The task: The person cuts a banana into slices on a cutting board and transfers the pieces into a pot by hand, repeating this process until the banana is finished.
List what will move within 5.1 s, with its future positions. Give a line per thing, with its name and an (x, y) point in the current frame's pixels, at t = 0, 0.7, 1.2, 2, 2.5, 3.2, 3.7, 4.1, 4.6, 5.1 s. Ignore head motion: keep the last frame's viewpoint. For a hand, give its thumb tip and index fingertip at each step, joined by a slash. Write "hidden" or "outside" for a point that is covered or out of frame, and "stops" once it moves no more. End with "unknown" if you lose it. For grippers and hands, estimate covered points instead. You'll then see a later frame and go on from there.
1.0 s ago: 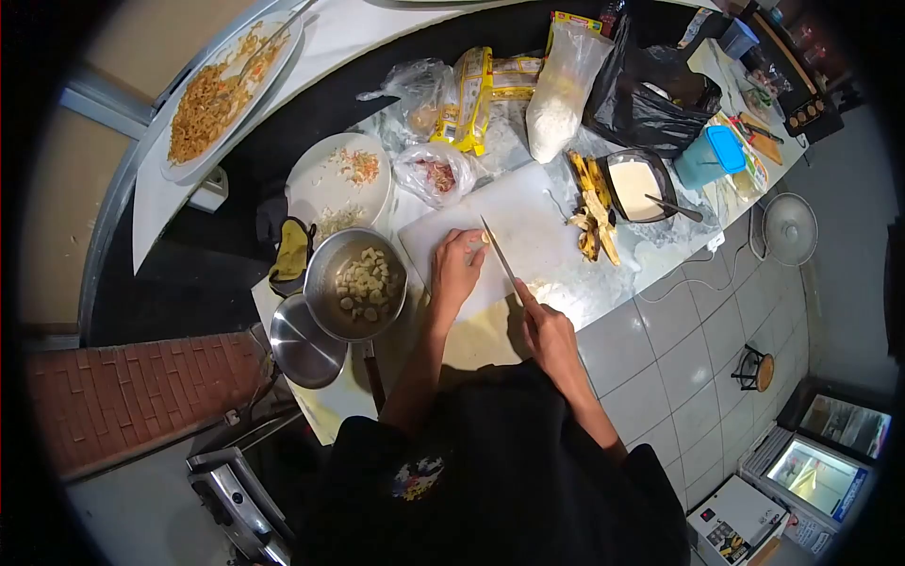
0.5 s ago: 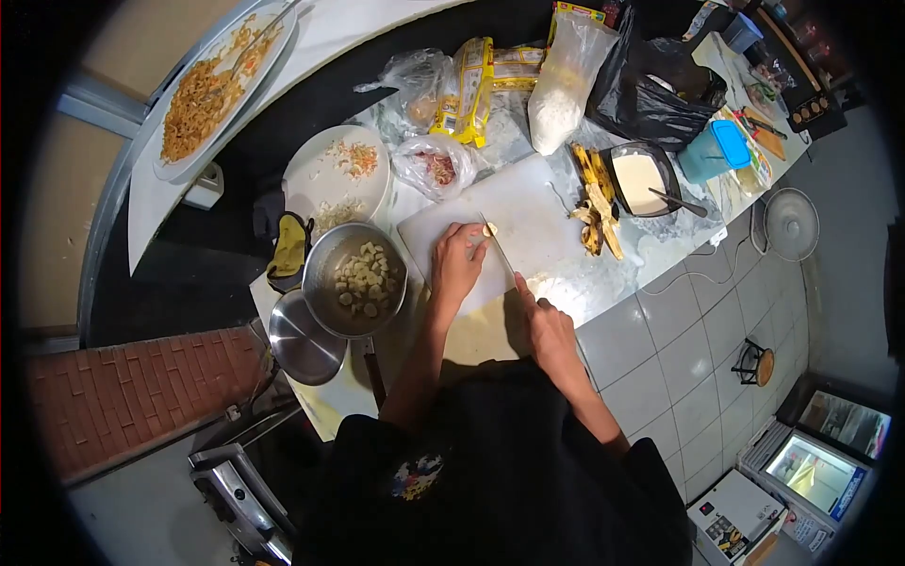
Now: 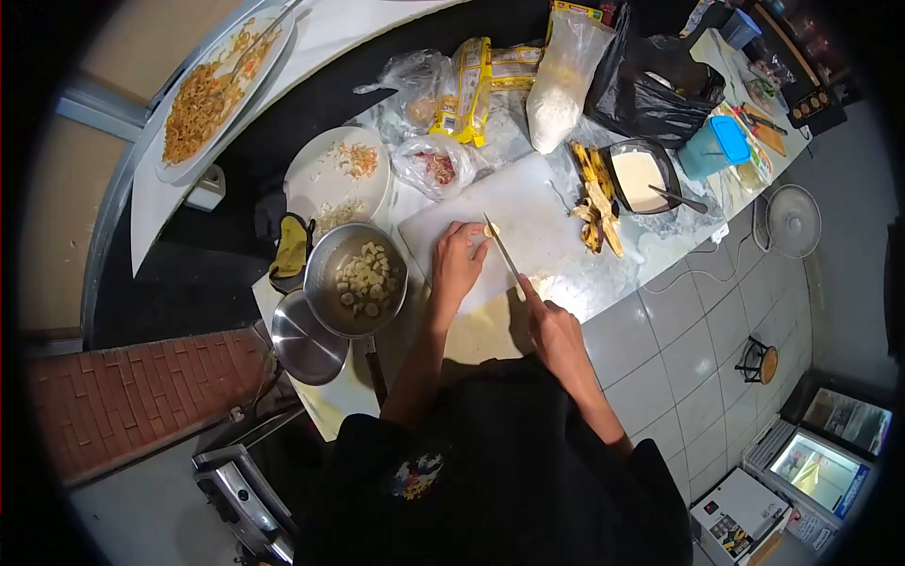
large kitchen knife: (512, 269) (515, 271) (517, 270) (550, 276) (520, 272) (515, 273) (522, 273) (530, 276) (491, 277) (413, 314)
peeled banana piece: (489, 231) (492, 228) (492, 230) (494, 227) (495, 236) (495, 235) (494, 236) (494, 237) (423, 250) (349, 271)
left hand: (488, 244)/(482, 228) (488, 239)/(485, 219) (478, 242)/(497, 226) (487, 240)/(500, 218) (496, 246)/(493, 229) (494, 245)/(489, 231) (493, 245)/(489, 232) (495, 244)/(492, 232) (428, 263)/(423, 245) (322, 272)/(341, 254)
right hand: (539, 324)/(527, 275) (534, 318)/(531, 278) (539, 317)/(530, 275) (575, 326)/(566, 287) (541, 326)/(535, 282) (540, 327)/(532, 282) (546, 327)/(539, 282) (551, 326)/(545, 282) (527, 326)/(512, 287) (444, 338)/(414, 302)

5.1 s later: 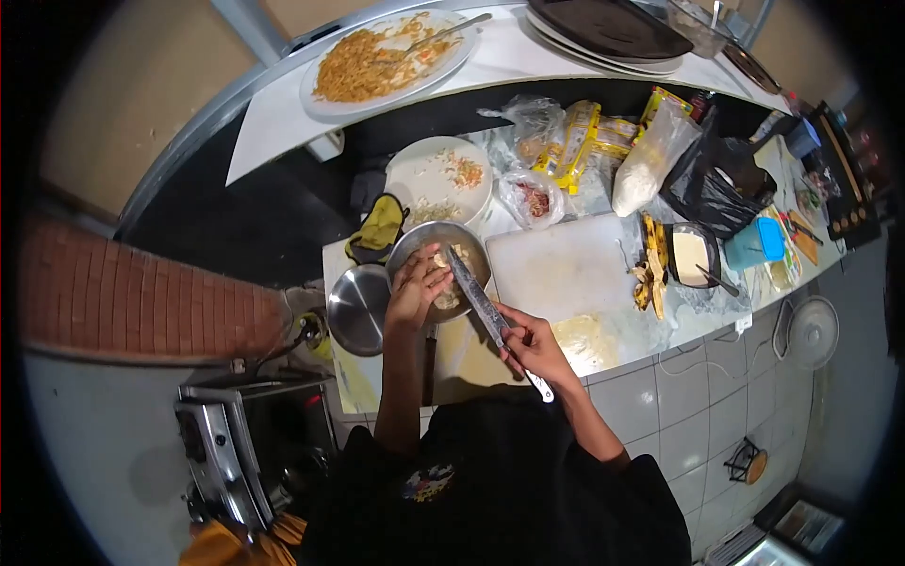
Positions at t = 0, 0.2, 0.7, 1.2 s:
large kitchen knife: (488, 313) (507, 315) (598, 337) (672, 343)
left hand: (418, 252)/(435, 244) (429, 254)/(432, 249) (546, 298)/(550, 281) (641, 300)/(653, 258)
right hand: (508, 341)/(492, 303) (519, 344)/(513, 307) (583, 379)/(605, 347) (662, 381)/(679, 356)

